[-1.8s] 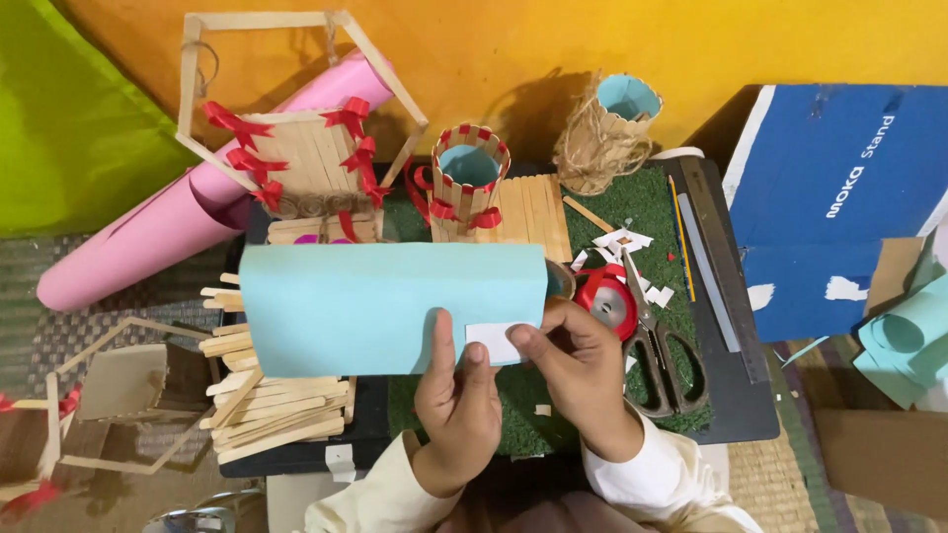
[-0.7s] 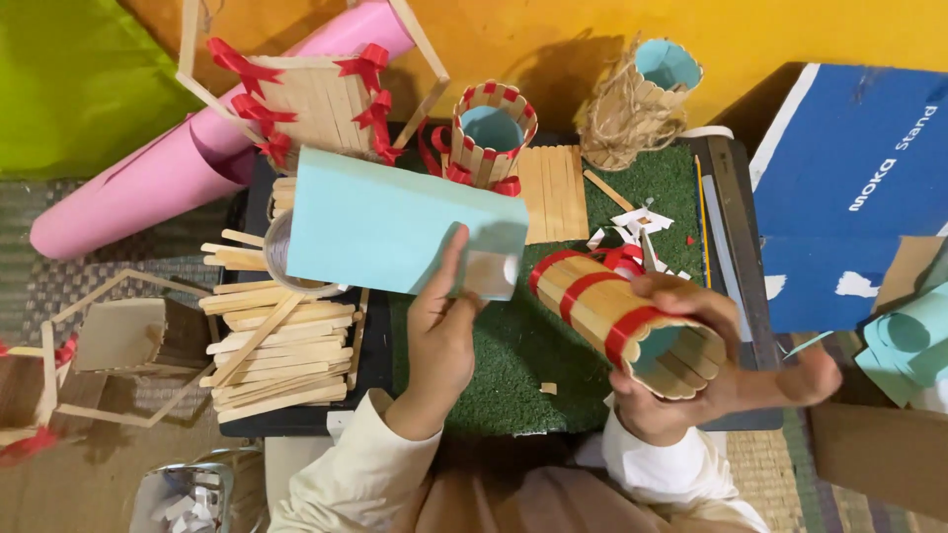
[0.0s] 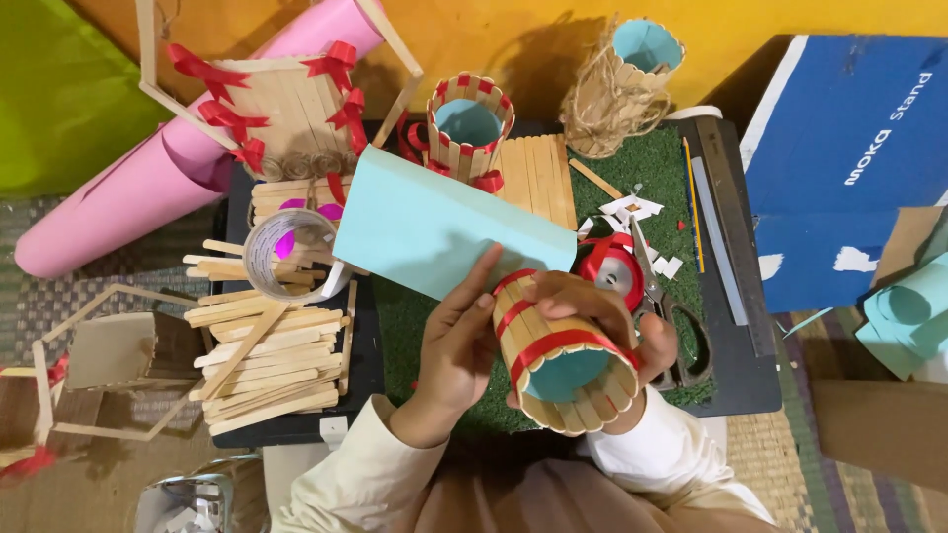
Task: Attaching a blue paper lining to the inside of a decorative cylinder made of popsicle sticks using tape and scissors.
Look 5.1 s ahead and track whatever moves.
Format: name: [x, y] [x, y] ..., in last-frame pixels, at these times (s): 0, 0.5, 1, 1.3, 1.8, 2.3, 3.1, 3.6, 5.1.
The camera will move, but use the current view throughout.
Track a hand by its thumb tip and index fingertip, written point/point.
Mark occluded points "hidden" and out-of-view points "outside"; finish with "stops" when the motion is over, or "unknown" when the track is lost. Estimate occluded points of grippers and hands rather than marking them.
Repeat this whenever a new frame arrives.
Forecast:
left hand: [483, 297]/[490, 249] [466, 300]/[508, 261] [458, 296]/[514, 263] [462, 297]/[513, 261] [460, 299]/[509, 264] [462, 303]/[509, 267] [474, 306]/[503, 271] [479, 306]/[510, 270] [487, 317]/[507, 271]
right hand: [515, 383]/[662, 327] [504, 426]/[641, 364] [509, 412]/[641, 352] [515, 405]/[635, 352] [513, 398]/[627, 345] [620, 336]/[548, 328] [578, 397]/[632, 367] [597, 383]/[620, 365] [509, 408]/[622, 349]

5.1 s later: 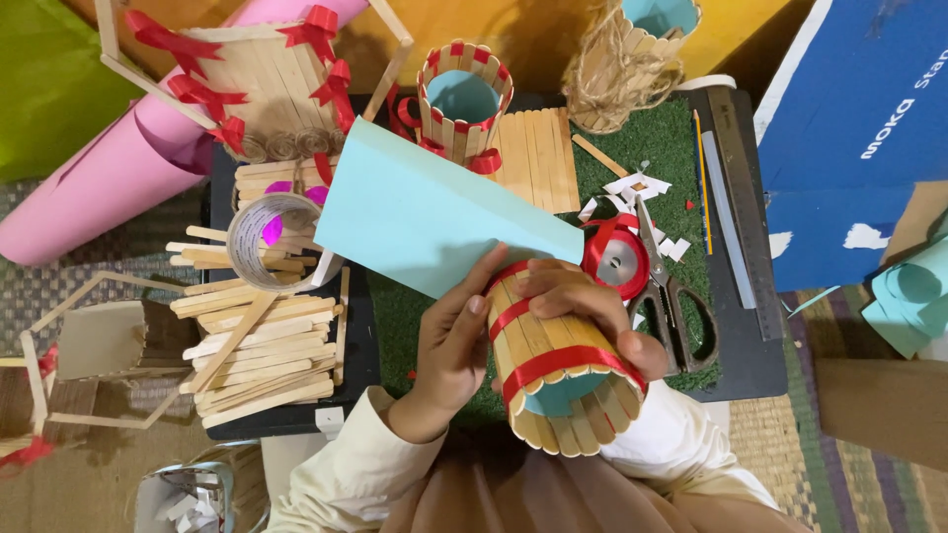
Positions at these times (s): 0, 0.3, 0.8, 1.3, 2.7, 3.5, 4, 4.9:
folded light blue paper: [444, 219] [438, 215] [432, 216] [436, 211] [484, 270] [490, 273] [479, 267] [475, 256]
popsicle stick cylinder with red stripes: [563, 357] [565, 332] [571, 305] [562, 313] [580, 316] [509, 340] [510, 362] [503, 363]
left hand: [483, 301]/[504, 253] [482, 296]/[498, 244] [483, 296]/[485, 229] [479, 290]/[490, 229] [488, 352]/[490, 279] [436, 339]/[470, 277] [485, 382]/[482, 266] [464, 365]/[474, 274]
right hand: [506, 400]/[628, 342] [618, 302]/[555, 283] [539, 349]/[616, 245] [522, 358]/[584, 256] [558, 356]/[645, 242] [484, 383]/[524, 286] [471, 401]/[505, 309] [474, 393]/[493, 308]

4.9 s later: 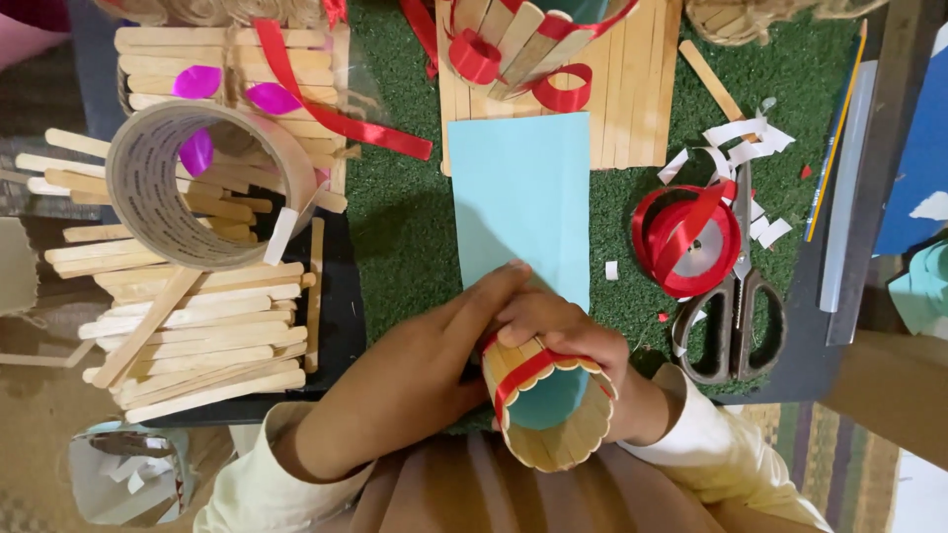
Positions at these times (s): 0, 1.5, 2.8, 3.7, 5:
popsicle stick cylinder with red stripes: [545, 397] [644, 376] [710, 404] stops
roll of double-sided tape: [210, 184] [210, 184] [252, 184] [269, 180] [269, 180]
small white tape strip: [281, 235] [281, 235] [316, 229] [500, 429] [507, 315]
left hand: [489, 385]/[519, 273] [470, 376]/[507, 276] [316, 233]/[301, 221] [509, 503]/[453, 443] [499, 329]/[480, 312]
right hand: [501, 424]/[553, 345] [589, 409]/[695, 322] [809, 389]/[860, 383] [551, 371]/[513, 345] [523, 285]/[527, 280]

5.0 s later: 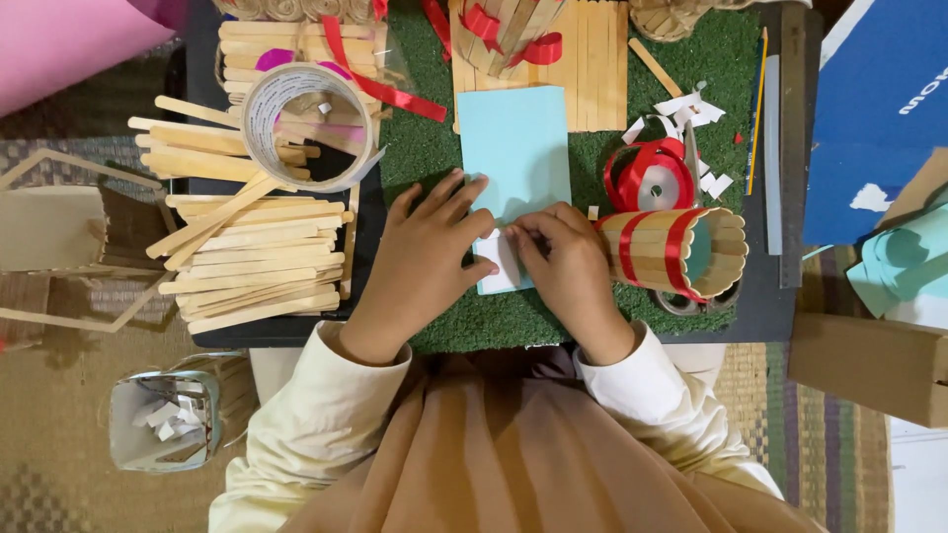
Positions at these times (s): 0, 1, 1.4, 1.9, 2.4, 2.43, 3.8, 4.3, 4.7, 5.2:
roll of double-sided tape: [308, 127] [308, 127] [308, 127] [308, 127] [310, 122] [307, 120] [473, 257] [305, 164] [378, 162] [399, 175]
dark-handled scissors: [695, 222] [695, 222] [695, 222] [695, 222] [689, 252] [686, 253] [563, 265] [548, 289] [527, 261] [522, 265]
left hand: [494, 264]/[478, 240] [493, 264]/[486, 244] [494, 267]/[481, 241] [492, 266]/[483, 244] [343, 188]/[337, 147] [346, 184]/[340, 147] [465, 265]/[479, 238] [334, 138]/[339, 142] [406, 172]/[399, 159] [422, 181]/[420, 168]
right hand: [513, 231]/[517, 228] [512, 235]/[517, 235] [510, 224]/[526, 231] [514, 238]/[543, 259] [675, 288]/[711, 268] [672, 283]/[710, 267] [540, 291]/[561, 270] [551, 422]/[517, 274] [530, 361]/[507, 273] [555, 370]/[511, 277]

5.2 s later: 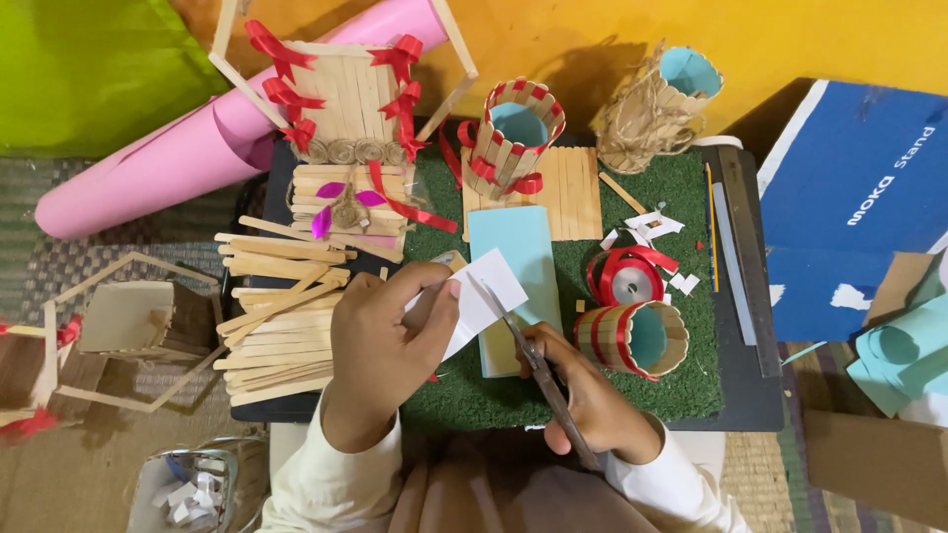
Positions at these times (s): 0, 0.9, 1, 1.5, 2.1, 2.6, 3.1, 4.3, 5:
roll of double-sided tape: [432, 289] [426, 284] [425, 285] [398, 277] [470, 316] [431, 289] [343, 234] [359, 249] [359, 249]
dark-handled scissors: [535, 363] [540, 372] [539, 372] [530, 367] [552, 366] [587, 337] [504, 367] [740, 327] [717, 342]
small white tape strip: hidden hidden hidden hidden hidden [583, 268] [473, 312] [549, 349] [545, 357]
left hand: [451, 293]/[450, 283] [455, 304]/[460, 303] [454, 304]/[456, 303] [414, 288]/[411, 282] [491, 316]/[489, 309] [458, 297]/[457, 284] [380, 260]/[372, 190] [546, 355]/[541, 336] [538, 369]/[560, 332]
right hand: [564, 453]/[525, 373] [555, 446]/[502, 347] [566, 452]/[503, 358] [575, 452]/[500, 358] [576, 452]/[516, 338] [590, 430]/[562, 346] [490, 441]/[517, 364] [722, 356]/[767, 355] [550, 366]/[550, 363]

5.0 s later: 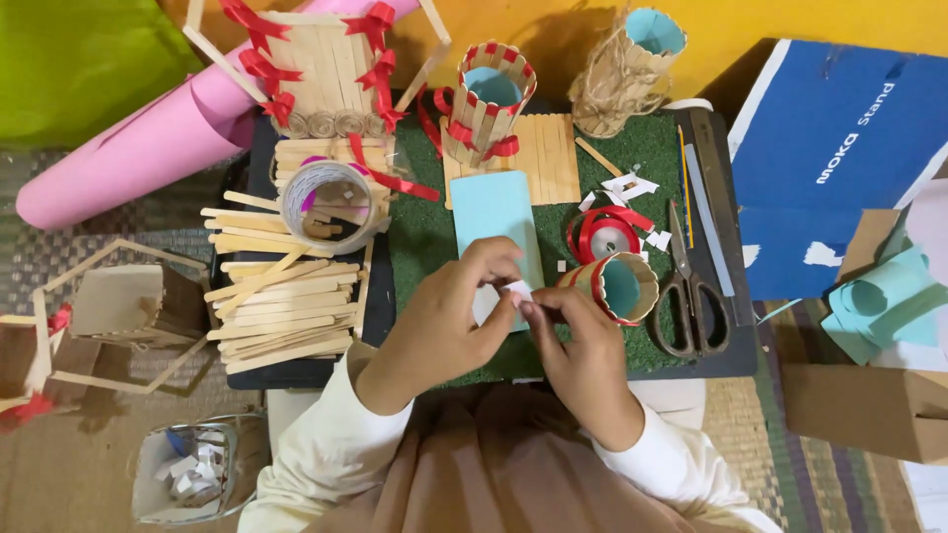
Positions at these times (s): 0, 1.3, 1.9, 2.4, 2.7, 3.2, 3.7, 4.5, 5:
left hand: [509, 301]/[527, 262] [494, 281]/[518, 264] [495, 280]/[517, 263] [495, 281]/[516, 264] [496, 280]/[517, 264] [502, 284]/[514, 263] [496, 292]/[515, 265] [491, 290]/[513, 270] [510, 292]/[512, 271]
right hand: [525, 305]/[525, 303] [524, 303]/[522, 309] [522, 303]/[525, 312] [523, 303]/[524, 312] [522, 302]/[523, 310] [516, 305]/[526, 310] [522, 315]/[527, 310] [531, 301]/[534, 310] [544, 319]/[549, 336]

